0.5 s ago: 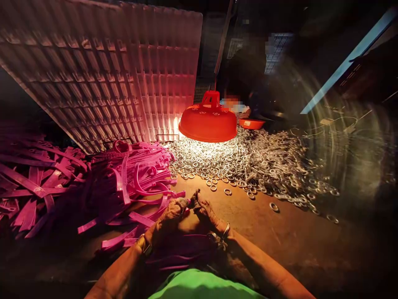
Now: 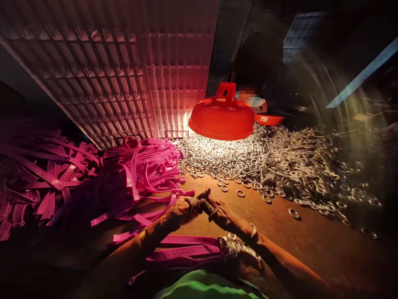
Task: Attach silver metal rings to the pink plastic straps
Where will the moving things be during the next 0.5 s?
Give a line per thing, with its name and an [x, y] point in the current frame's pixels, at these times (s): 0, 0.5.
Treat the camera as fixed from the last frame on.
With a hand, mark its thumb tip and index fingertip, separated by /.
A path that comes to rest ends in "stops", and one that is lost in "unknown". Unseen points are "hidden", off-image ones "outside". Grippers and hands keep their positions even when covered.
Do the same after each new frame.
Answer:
pink plastic strap: [143, 220] [148, 246]
silver metal ring: [202, 203] [211, 253]
left hand: [204, 203]/[198, 210] [213, 255]/[196, 271]
right hand: [204, 212]/[200, 213] [209, 271]/[207, 258]

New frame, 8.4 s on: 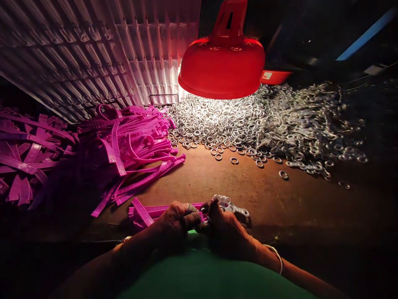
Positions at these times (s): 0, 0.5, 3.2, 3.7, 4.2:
silver metal ring: hidden hidden [189, 179] [193, 174] [197, 169]
right hand: [201, 224]/[201, 215] [201, 227]/[202, 220] [205, 117]/[203, 118] [207, 122]/[206, 119] [202, 168]/[200, 161]

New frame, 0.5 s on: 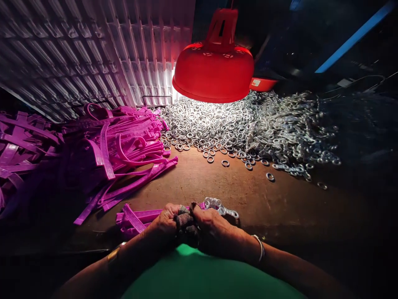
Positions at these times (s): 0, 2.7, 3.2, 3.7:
silver metal ring: hidden [180, 182] [183, 178] [187, 173]
right hand: [191, 232]/[192, 225] [196, 122]/[195, 122] [199, 127]/[197, 123] [193, 172]/[190, 165]

